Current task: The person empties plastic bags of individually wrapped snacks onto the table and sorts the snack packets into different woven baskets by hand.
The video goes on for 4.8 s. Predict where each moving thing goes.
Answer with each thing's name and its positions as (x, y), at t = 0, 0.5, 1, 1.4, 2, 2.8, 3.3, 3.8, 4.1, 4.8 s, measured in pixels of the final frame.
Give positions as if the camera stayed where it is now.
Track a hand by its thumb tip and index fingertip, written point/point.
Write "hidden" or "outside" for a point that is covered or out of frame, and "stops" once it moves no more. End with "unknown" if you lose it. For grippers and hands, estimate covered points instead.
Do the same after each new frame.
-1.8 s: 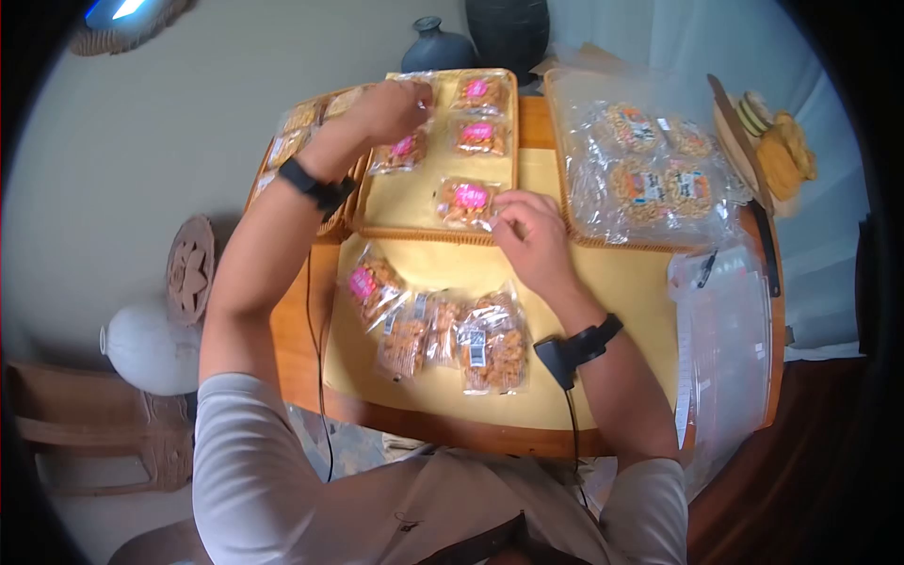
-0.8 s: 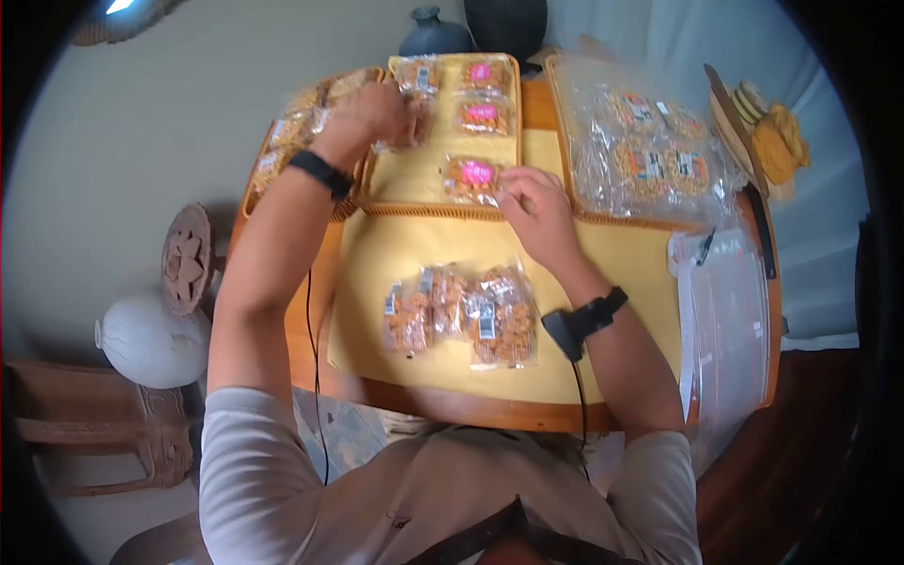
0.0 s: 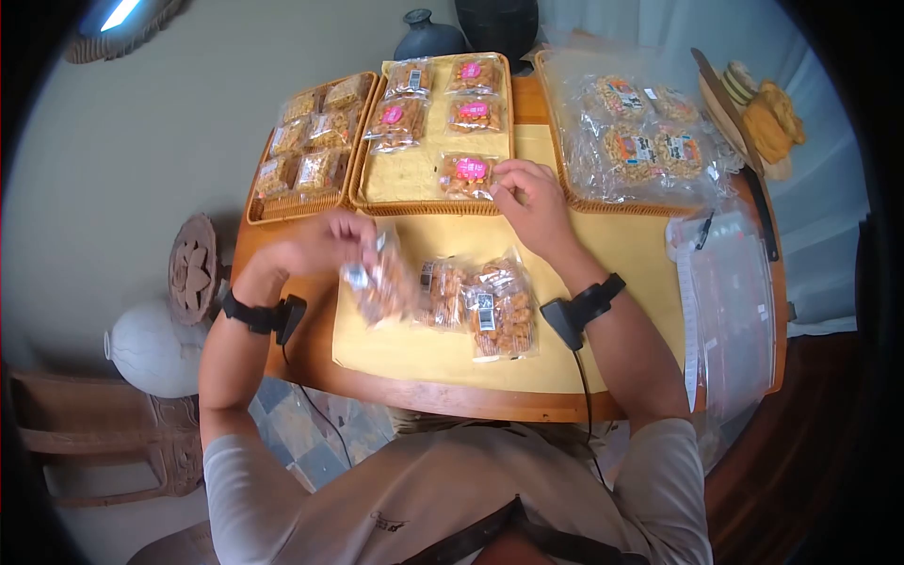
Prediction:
wrapped orange snack packet: (380, 280) (474, 105) stops
wrapped orange snack packet: (500, 319) (500, 319) (505, 320) (419, 156) (400, 173) hidden hidden (393, 176) hidden hidden
wrapped orange snack packet: (444, 292) (444, 292) (444, 292) (444, 292) (444, 292) (436, 171) (468, 172) (466, 171) (466, 171) (474, 171)
wrapped orange snack packet: (497, 275) (497, 275) (497, 275) (497, 275) (497, 275) (497, 275) (497, 275) (496, 282) (395, 166) (381, 175)
left hand: (382, 277)/(373, 277) (461, 101)/(441, 108) (490, 327)/(503, 278) (389, 146)/(390, 156) (389, 186)/(388, 170) (419, 151)/(419, 164) (446, 169)/(419, 170) (471, 305)/(500, 261) (383, 191)/(394, 152) (456, 220)/(465, 178)

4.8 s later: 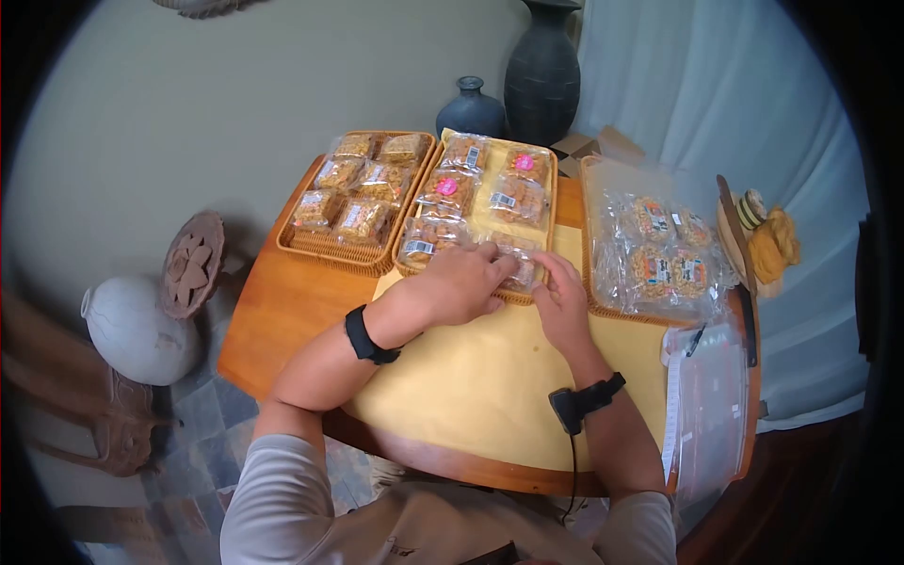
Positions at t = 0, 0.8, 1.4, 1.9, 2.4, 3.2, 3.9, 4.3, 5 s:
clear bag of round snacks: (664, 244) (664, 244) (664, 244) (664, 244) (656, 240) (642, 306) (541, 393) stops
left hand: (493, 304)/(509, 268) (495, 364)/(492, 351) (496, 364)/(491, 349) (513, 354)/(506, 344) (606, 157)/(601, 164) (575, 329)/(572, 333) (381, 363)/(364, 358) (593, 218)/(577, 223) (636, 166)/(632, 170)
right hand: (539, 284)/(538, 256) (541, 284)/(544, 255) (535, 276)/(538, 257) (645, 331)/(655, 301) (623, 338)/(614, 330) (672, 336)/(654, 313) (613, 340)/(629, 315) (624, 339)/(663, 303) (620, 338)/(657, 300)

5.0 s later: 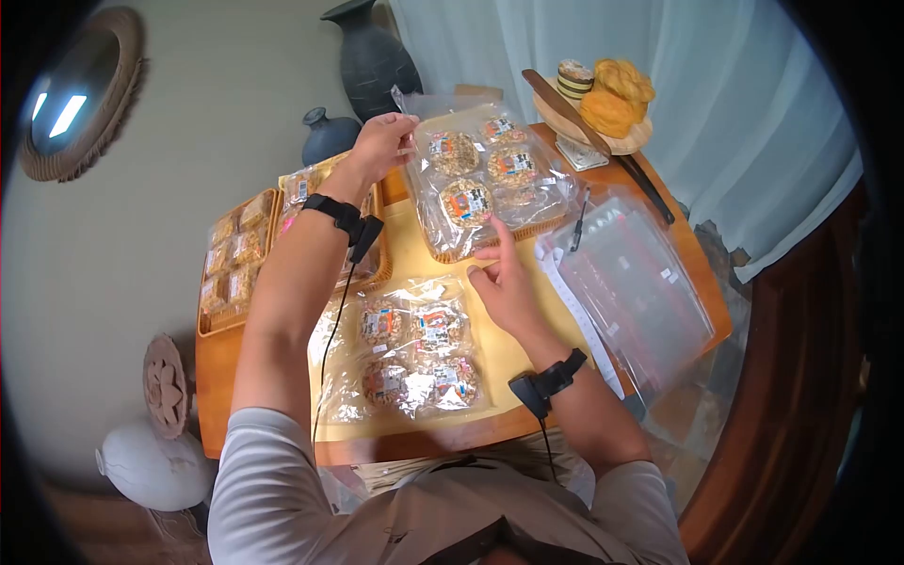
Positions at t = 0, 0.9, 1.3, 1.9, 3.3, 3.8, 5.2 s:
clear bag of round snacks: (477, 167) (353, 351) (334, 365) (305, 381) stops
clear bag of round snacks: hidden (472, 179) (472, 179) (472, 179) (429, 179) (339, 305) (403, 356)
left hand: (412, 118)/(410, 123) (289, 397)/(296, 403) (263, 417)/(266, 424) (212, 397)/(209, 394) (377, 111)/(392, 110) (209, 362)/(219, 366) (401, 171)/(387, 174)
right hand: (472, 273)/(492, 219) (420, 400)/(404, 363) (350, 411)/(342, 376) (432, 266)/(436, 243) (491, 216)/(471, 235) (396, 321)/(389, 272) (460, 254)/(471, 225)

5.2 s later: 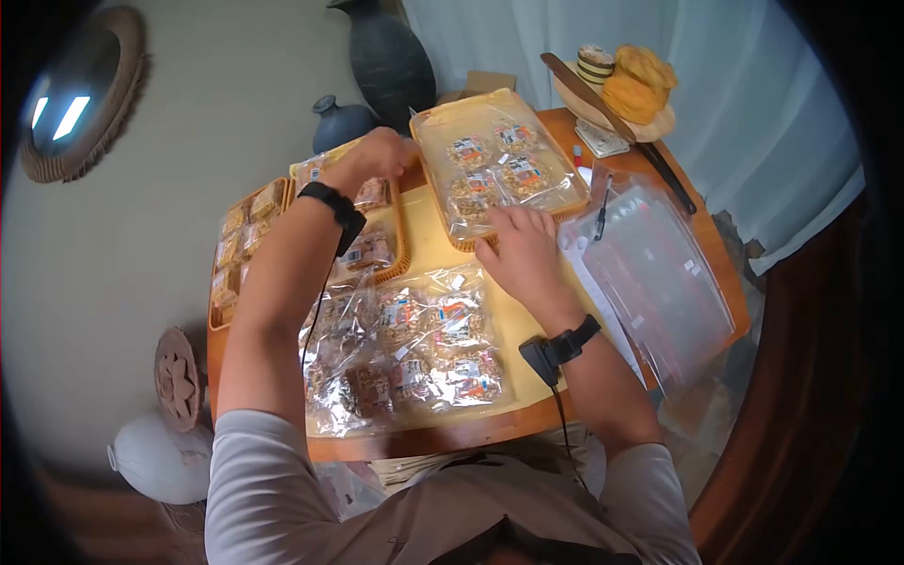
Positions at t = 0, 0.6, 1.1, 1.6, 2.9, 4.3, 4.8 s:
clear bag of round snacks: (497, 167) (485, 156) (445, 172) (359, 310) (409, 326) stops
left hand: (418, 157)/(404, 160) (412, 121)/(418, 119) (400, 114)/(409, 110) (248, 343)/(254, 334) (296, 279)/(294, 262) (456, 140)/(456, 132) (476, 223)/(479, 202)
right hand: (483, 243)/(493, 213) (485, 242)/(495, 212) (498, 202)/(497, 245) (449, 280)/(424, 264) (473, 253)/(477, 225) (471, 245)/(483, 233) (485, 231)/(494, 229)

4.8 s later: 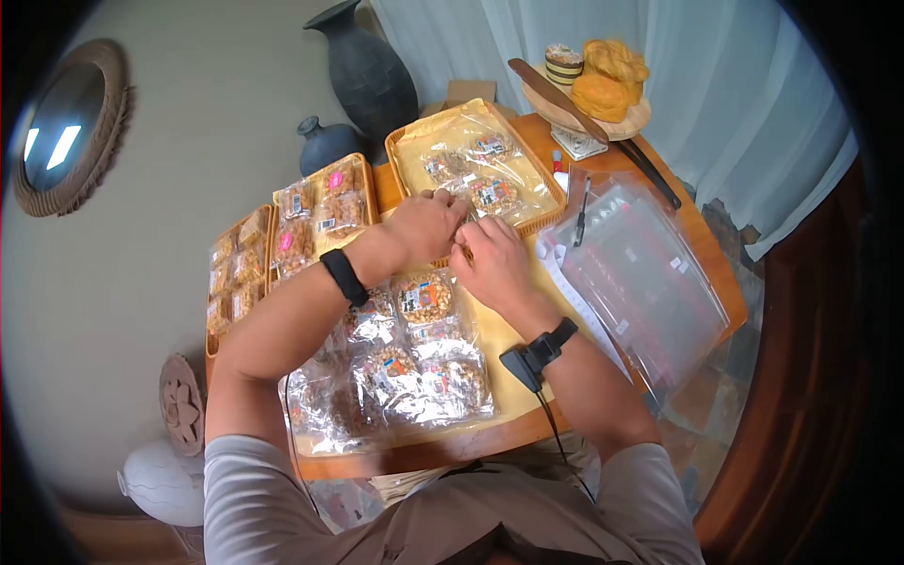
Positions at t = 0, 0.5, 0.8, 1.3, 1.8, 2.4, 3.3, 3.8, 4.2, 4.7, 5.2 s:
clear plastic snack bag: (470, 169) (474, 171) (467, 172) (464, 155) (451, 124) (395, 218) (439, 306) (388, 305) (403, 329) (403, 336) (412, 357)
left hand: (452, 240)/(454, 217) (437, 218)/(437, 211) (422, 201)/(413, 200) (423, 139)/(414, 137) (415, 63)/(414, 84) (270, 286)/(261, 275) (337, 344)/(333, 317) (298, 309)/(300, 307) (308, 321)/(314, 320) (324, 361)/(328, 357) (328, 362)/(333, 370)
right hand: (459, 247)/(467, 245) (462, 250)/(467, 245) (462, 248)/(463, 226) (462, 252)/(467, 201) (459, 256)/(456, 233) (463, 231)/(459, 218) (491, 248)/(480, 227) (451, 333)/(437, 319) (469, 346)/(475, 347) (476, 357)/(483, 358) (480, 414)/(469, 386)

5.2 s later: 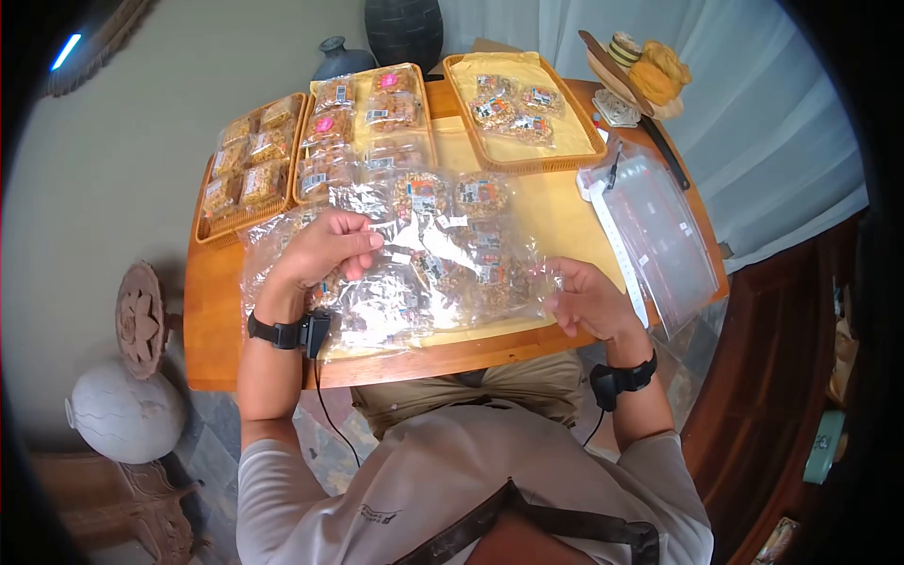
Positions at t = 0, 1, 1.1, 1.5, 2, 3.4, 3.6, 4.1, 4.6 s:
clear plastic snack bag: (452, 254) (451, 271) (452, 279) (465, 236) (465, 226) (665, 248) (662, 244) stops
left hand: (378, 235)/(377, 248) (377, 228)/(380, 233) (383, 233)/(385, 239) (378, 214)/(382, 228) (374, 220)/(391, 216) (390, 236)/(400, 228) (392, 236)/(403, 228) (338, 199)/(324, 187) (359, 215)/(366, 201)
right hand: (546, 301)/(530, 276) (540, 298)/(519, 268) (540, 266)/(531, 246) (545, 253)/(535, 245) (553, 244)/(536, 240) (711, 280)/(722, 264) (708, 274)/(716, 256) (527, 236)/(534, 223) (521, 230)/(522, 233)

